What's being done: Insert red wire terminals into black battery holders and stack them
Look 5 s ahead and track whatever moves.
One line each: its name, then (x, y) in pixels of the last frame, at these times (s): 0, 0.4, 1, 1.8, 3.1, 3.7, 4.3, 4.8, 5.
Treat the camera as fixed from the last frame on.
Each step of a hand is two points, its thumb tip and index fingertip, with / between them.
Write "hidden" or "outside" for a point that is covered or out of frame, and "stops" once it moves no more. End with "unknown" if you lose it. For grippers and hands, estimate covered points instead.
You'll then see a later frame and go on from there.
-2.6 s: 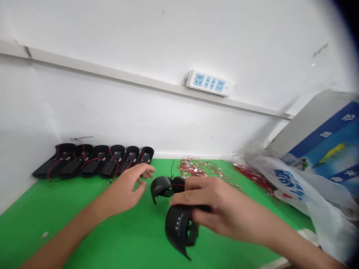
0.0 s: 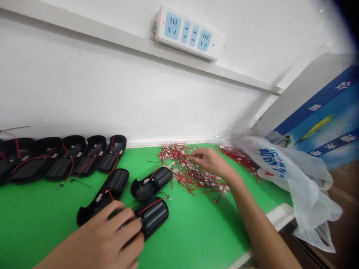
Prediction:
black battery holder: (147, 220) (146, 223) (133, 238) (139, 231) (138, 226) (137, 231) (138, 228) stops
red wire with metal terminal: hidden (193, 145) (141, 187) (159, 223) (154, 232) (155, 237) (157, 223) (154, 223) (149, 229)
left hand: (142, 254)/(141, 248) (138, 242)/(141, 240) (126, 201)/(130, 208) (126, 257)/(120, 260) (126, 264)/outside (127, 261)/outside (127, 261)/outside (128, 260)/outside (128, 262)/outside
right hand: (190, 157)/(190, 161) (191, 144)/(190, 150) (136, 187)/(136, 195) (154, 224)/(154, 237) (150, 231)/(153, 248) (151, 231)/(153, 250) (148, 228)/(150, 238) (151, 230)/(145, 227) (148, 230)/(142, 229)

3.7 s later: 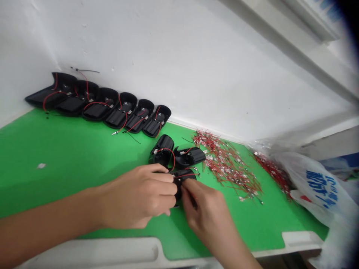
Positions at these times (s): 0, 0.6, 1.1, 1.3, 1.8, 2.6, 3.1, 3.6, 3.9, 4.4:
black battery holder: (179, 185) (180, 183) (180, 183) (180, 182) (180, 184) (181, 166) (177, 154) stops
red wire with metal terminal: (190, 196) (193, 187) (192, 187) (187, 189) (180, 192) (178, 177) (174, 165) stops
left hand: (168, 202)/(159, 212) (166, 203)/(158, 210) (167, 203)/(159, 208) (167, 203)/(158, 209) (169, 203)/(160, 209) (165, 188)/(157, 195) (158, 181)/(156, 186) (162, 182)/(159, 189) stops
right hand: (186, 191)/(188, 204) (183, 187)/(184, 195) (186, 190)/(181, 186) (186, 189)/(179, 186) (189, 200)/(185, 180) (180, 172)/(185, 152) (176, 163)/(179, 142) stops

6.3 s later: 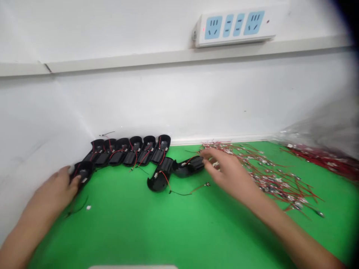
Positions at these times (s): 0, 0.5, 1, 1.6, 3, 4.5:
black battery holder: (80, 176) (78, 185) stops
black battery holder: (161, 175) (166, 185) (171, 197) (180, 194) (174, 197) (180, 196)
red wire with metal terminal: hidden hidden hidden hidden (175, 190) (193, 190)
right hand: (205, 162)/(198, 160) (218, 180)/(211, 181) (217, 178)/(213, 181) (237, 167)/(231, 170) (195, 176)/(184, 200) (187, 191)/(195, 200)

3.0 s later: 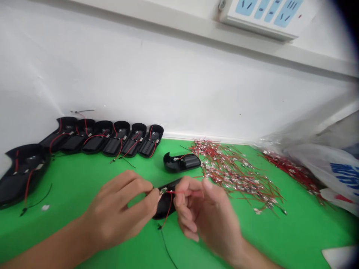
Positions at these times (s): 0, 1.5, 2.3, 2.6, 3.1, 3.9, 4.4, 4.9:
black battery holder: (167, 199) (169, 195) (172, 196) (172, 198) (172, 195) (169, 189) (172, 191) (173, 192)
red wire with metal terminal: (171, 192) (185, 190) (182, 197) (181, 198) (181, 196) (178, 189) (181, 191) (174, 204)
left hand: (151, 193)/(157, 198) (156, 210)/(161, 205) (165, 218)/(162, 215) (167, 218)/(163, 217) (168, 220)/(163, 214) (164, 210)/(161, 208) (164, 212)/(162, 209) (165, 212)/(160, 211)
right hand: (198, 177)/(181, 204) (179, 190)/(186, 201) (179, 197)/(185, 210) (180, 199)/(182, 210) (181, 198)/(183, 209) (176, 191)/(179, 198) (179, 192)/(174, 194) (177, 208)/(168, 195)

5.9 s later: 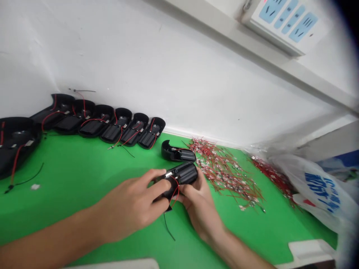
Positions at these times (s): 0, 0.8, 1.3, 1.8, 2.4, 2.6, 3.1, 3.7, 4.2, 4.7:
black battery holder: (176, 180) (178, 180) (174, 182) (89, 154) (42, 143) (31, 137) (60, 150) stops
black battery holder: (178, 153) (178, 153) (178, 153) (178, 153) (178, 153) (178, 153) (166, 166) (170, 182) (171, 185) (176, 185)
red wire with metal terminal: hidden hidden hidden hidden hidden hidden hidden hidden (209, 158) (191, 172)
left hand: (163, 198)/(160, 204) (165, 201)/(159, 207) (152, 195)/(153, 200) (57, 163)/(78, 155) (64, 174)/(65, 171) (75, 167)/(75, 163) (153, 166)/(161, 168) (158, 197)/(168, 204) (156, 205)/(168, 209) (173, 186)/(176, 189)
right hand: (179, 185)/(185, 172) (180, 186)/(186, 173) (177, 182)/(181, 170) (181, 182)/(176, 178) (199, 167)/(194, 164) (198, 167)/(189, 153) (213, 156)/(204, 151) (209, 164)/(206, 165) (213, 160)/(209, 161) (194, 175)/(193, 179)

